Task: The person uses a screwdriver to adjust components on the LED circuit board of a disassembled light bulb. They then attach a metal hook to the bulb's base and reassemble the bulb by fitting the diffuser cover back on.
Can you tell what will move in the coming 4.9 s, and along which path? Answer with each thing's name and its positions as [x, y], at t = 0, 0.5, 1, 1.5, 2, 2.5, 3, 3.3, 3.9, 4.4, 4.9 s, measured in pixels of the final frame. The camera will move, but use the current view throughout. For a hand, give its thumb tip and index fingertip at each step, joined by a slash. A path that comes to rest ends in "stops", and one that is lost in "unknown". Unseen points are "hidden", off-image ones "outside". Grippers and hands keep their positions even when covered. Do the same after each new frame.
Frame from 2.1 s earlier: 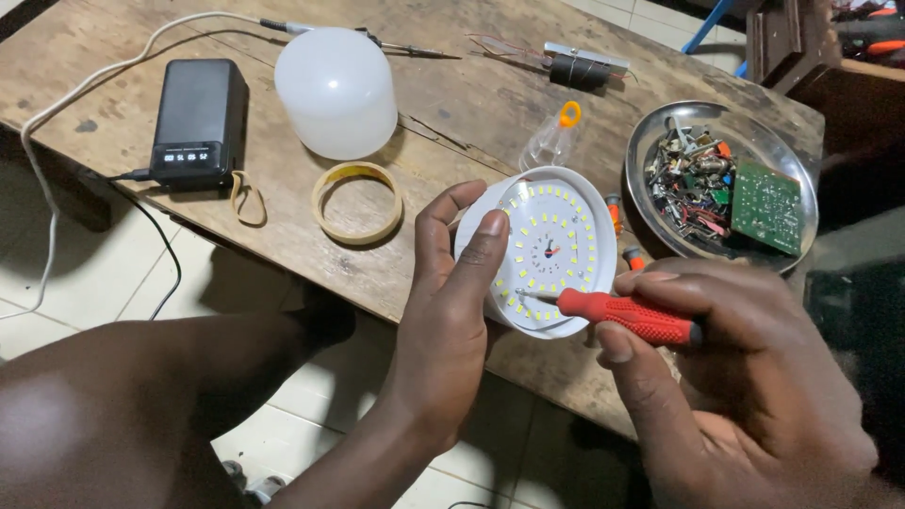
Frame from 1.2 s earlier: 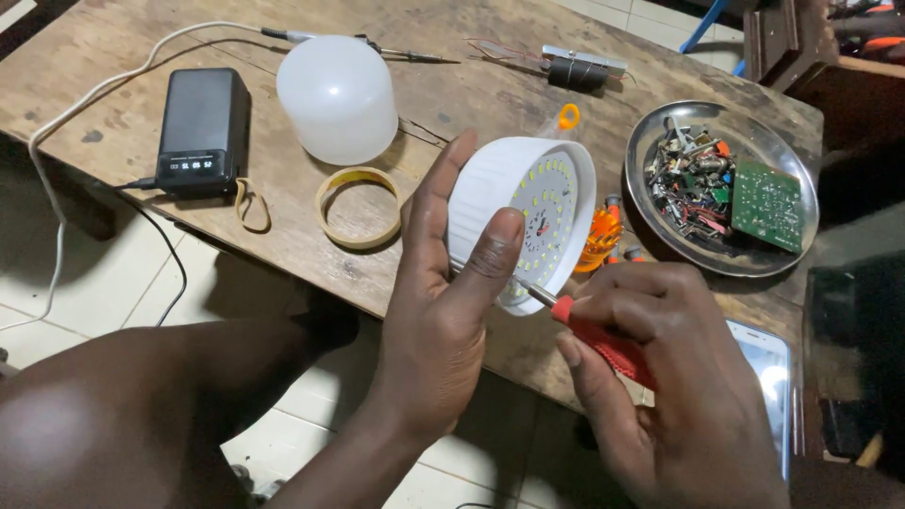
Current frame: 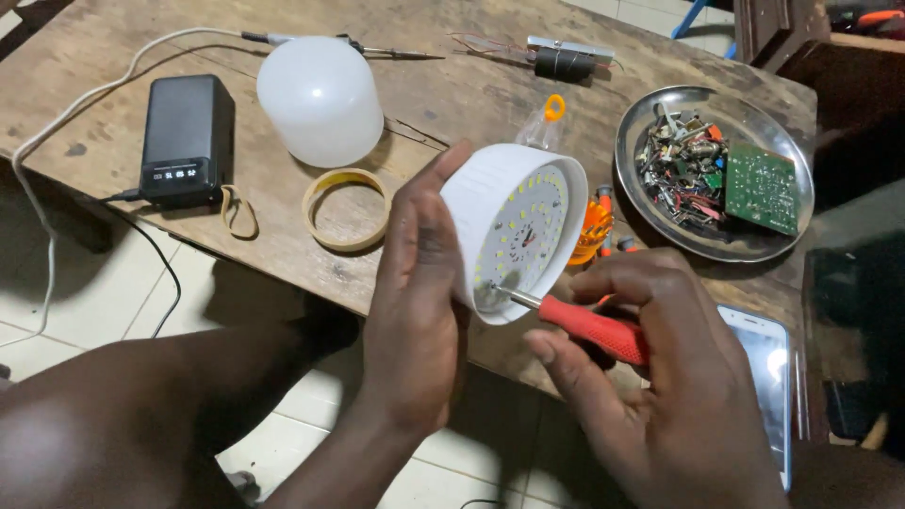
white LED bulb base with circuit board and hook: [512, 230] [506, 233] [482, 233] [470, 232] [469, 233] [464, 226] [463, 229] [475, 227] stops
red-handled screwdriver: [583, 325] [563, 344] [567, 339] [541, 348] [525, 347] [552, 360] [515, 333] [524, 337] [517, 328] [508, 326] [535, 333]
left hand: [426, 203]/[465, 149] [433, 209]/[451, 157] [474, 204]/[453, 141] [502, 223]/[455, 149] [490, 212]/[454, 152] [510, 232]/[460, 150] [483, 209]/[455, 143] [502, 218]/[464, 147] [475, 195]/[463, 147] [509, 216]/[468, 145] [482, 196]/[462, 142]
right hand: [541, 341]/[578, 286] [545, 329]/[555, 317] [544, 340]/[561, 316] [525, 342]/[528, 331] [508, 345]/[516, 330] [516, 334]/[518, 344] [505, 334]/[515, 323] [511, 335]/[515, 343] [506, 328]/[513, 316] [500, 313]/[502, 343] [505, 330]/[517, 317]

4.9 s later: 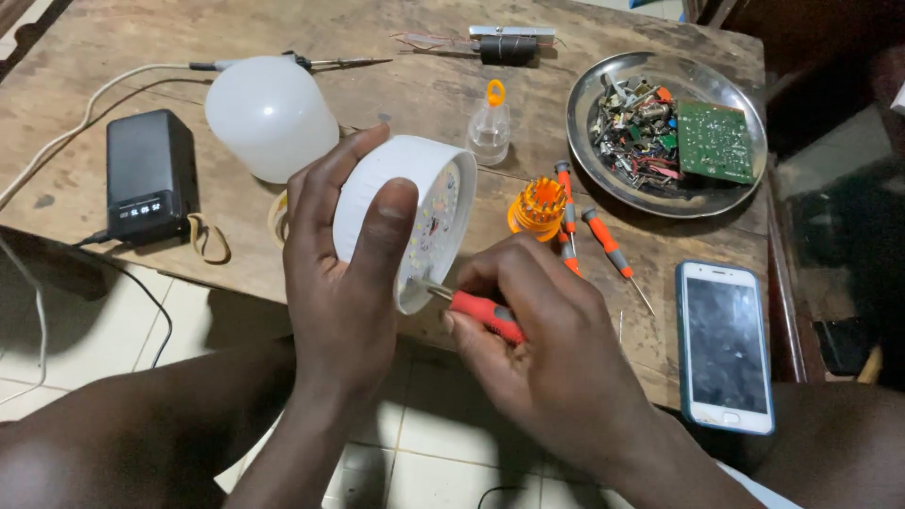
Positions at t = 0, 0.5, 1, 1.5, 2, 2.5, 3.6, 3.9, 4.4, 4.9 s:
white LED bulb base with circuit board and hook: [404, 216] [405, 223] [414, 224] [421, 225] [426, 225] [431, 230] [411, 210] [424, 215] [412, 212] [426, 224]
red-handled screwdriver: [484, 312] [499, 323] [471, 315] [499, 334] [475, 317] [469, 332] [630, 240] [611, 243] [600, 235] [598, 238]
left hand: [400, 188]/[385, 140] [422, 209]/[393, 150] [415, 196]/[397, 147] [434, 216]/[401, 150] [433, 219]/[410, 147] [446, 230]/[417, 150] [361, 193]/[370, 164] [416, 200]/[386, 157] [401, 206]/[379, 166] [355, 181]/[400, 173]
right hand: [454, 313]/[465, 300] [444, 298]/[451, 332] [460, 307]/[460, 297] [453, 311]/[447, 307] [457, 333]/[461, 299] [465, 340]/[462, 350] [612, 248]/[632, 231] [591, 246]/[615, 239] [590, 256]/[601, 241] [518, 309]/[544, 207]

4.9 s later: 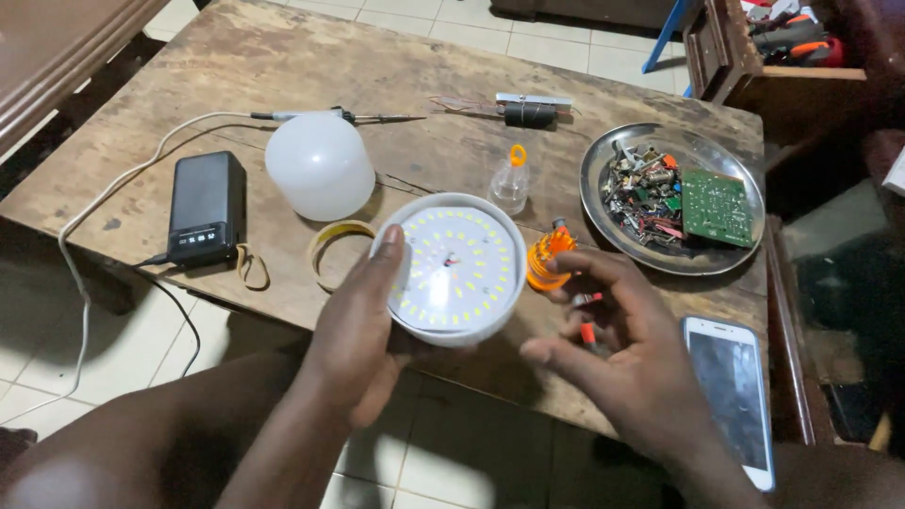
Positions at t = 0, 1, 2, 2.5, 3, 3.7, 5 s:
white LED bulb base with circuit board and hook: [448, 270] [545, 305] [554, 318] [549, 323] [549, 318] [535, 334] [549, 284]
frosted white diffuser dome: [320, 165] [326, 160] [452, 286] [451, 288] [462, 259] [449, 263] [439, 285]
left hand: [392, 231]/[428, 224] [359, 169]/[310, 109] [453, 268]/[441, 203] [459, 274]/[445, 203] [480, 284]/[403, 217] [481, 294]/[386, 245] [419, 250]/[445, 215]
right hand: [527, 351]/[553, 261] [575, 396]/[573, 238] [522, 410]/[580, 243] [521, 418]/[577, 251] [507, 402]/[589, 249] [464, 408]/[592, 278] [614, 315]/[624, 256]

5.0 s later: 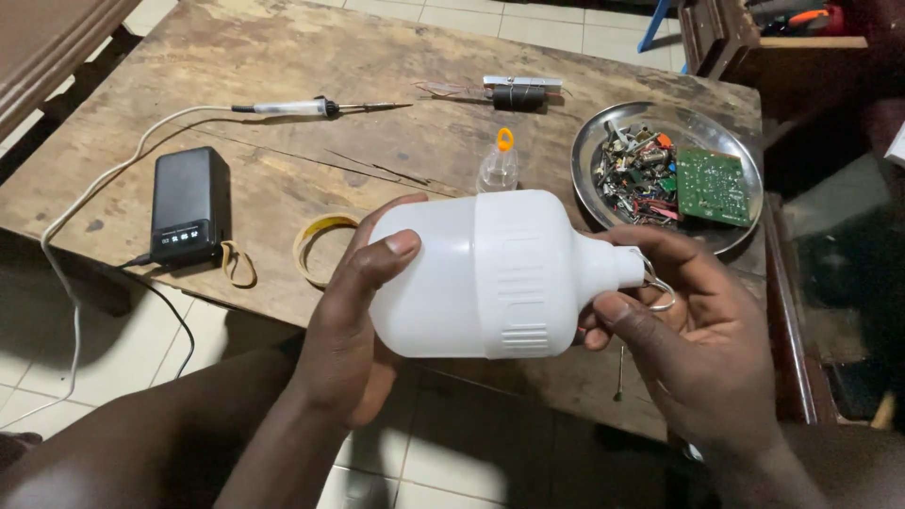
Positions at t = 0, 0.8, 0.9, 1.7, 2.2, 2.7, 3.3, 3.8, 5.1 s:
white LED bulb base with circuit board and hook: [537, 273] [567, 317] [561, 312] [542, 296] [553, 292] [551, 295] [555, 294] [547, 295] [556, 292]
frosted white diffuser dome: [424, 277] [458, 323] [454, 315] [455, 300] [462, 293] [463, 295] [466, 295] [461, 301] [468, 294]
left hand: [399, 241]/[429, 205] [421, 242]/[532, 285] [410, 241]/[519, 275] [523, 344]/[489, 243] [535, 336]/[494, 243] [538, 347]/[492, 240] [538, 346]/[491, 245] [530, 355]/[496, 254] [538, 342]/[485, 237]
right hand: [605, 302]/[616, 241] [620, 388]/[603, 251] [611, 369]/[600, 255] [567, 335]/[579, 253] [572, 326]/[587, 253] stops

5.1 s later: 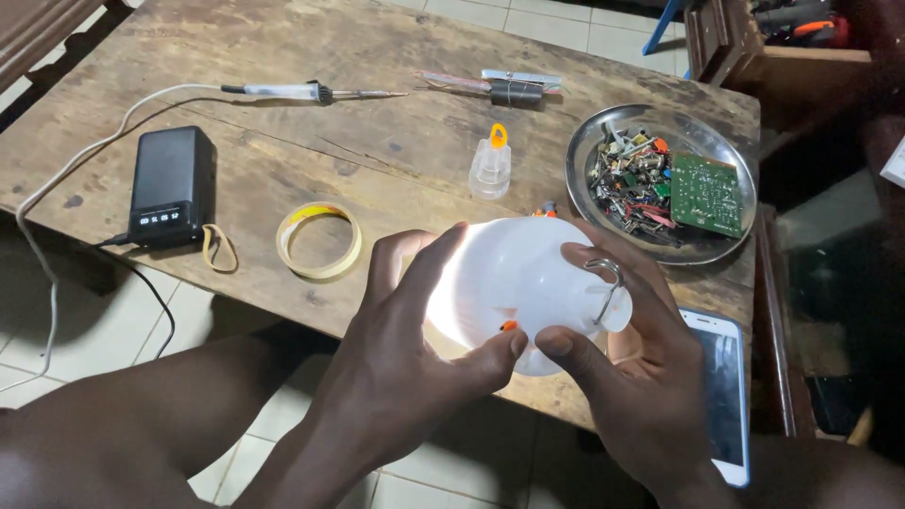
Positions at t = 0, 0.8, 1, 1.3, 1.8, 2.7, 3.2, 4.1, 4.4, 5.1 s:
white LED bulb base with circuit board and hook: [534, 293] [536, 289] [529, 290] [528, 297] [519, 323] [479, 332] [304, 273] [455, 268] [464, 278] [469, 277]
frosted white diffuser dome: [444, 290] [446, 284] [438, 291] [441, 304] hidden hidden [426, 321] [580, 294] [582, 292] [580, 284]
left hand: [513, 343]/[467, 232] [511, 342]/[470, 230] [508, 347]/[468, 237] [514, 350]/[478, 249] [579, 391]/[546, 306] [437, 280]/[490, 271] [151, 172]/[172, 175] [382, 276]/[316, 116] [458, 320]/[394, 156] [456, 319]/[399, 224]
right hand: [547, 333]/[569, 256] [554, 333]/[577, 256] [543, 336]/[571, 255] [548, 333]/[570, 250] [523, 360]/[547, 283] [492, 386]/[542, 276] [474, 445]/[500, 270] [624, 300]/[540, 237] [620, 278]/[521, 254] [630, 277]/[533, 229]

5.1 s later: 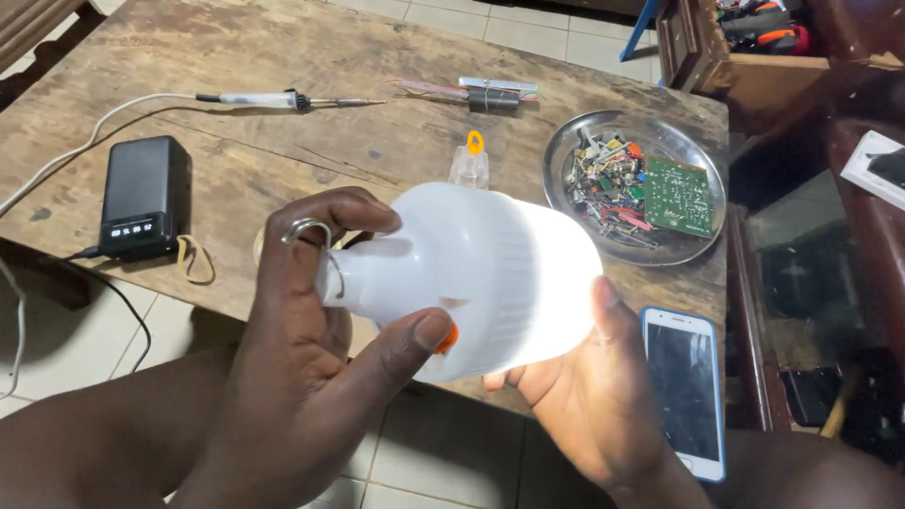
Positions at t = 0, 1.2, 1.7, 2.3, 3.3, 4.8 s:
white LED bulb base with circuit board and hook: [445, 279] [361, 297] [356, 316] [388, 325] [377, 331] [384, 336]
frosted white diffuser dome: [554, 283] [444, 328] [422, 366] [411, 405] [392, 417] hidden
left hand: [431, 321]/[373, 227] [284, 222]/[311, 221] [319, 232]/[311, 217] [383, 264]/[357, 258] [337, 254]/[350, 269] [349, 260]/[357, 272]
right hand: [603, 275]/[510, 231] [475, 335]/[467, 293] [464, 359]/[467, 306] [424, 401]/[443, 320] [412, 419]/[431, 345] [445, 404]/[432, 357]

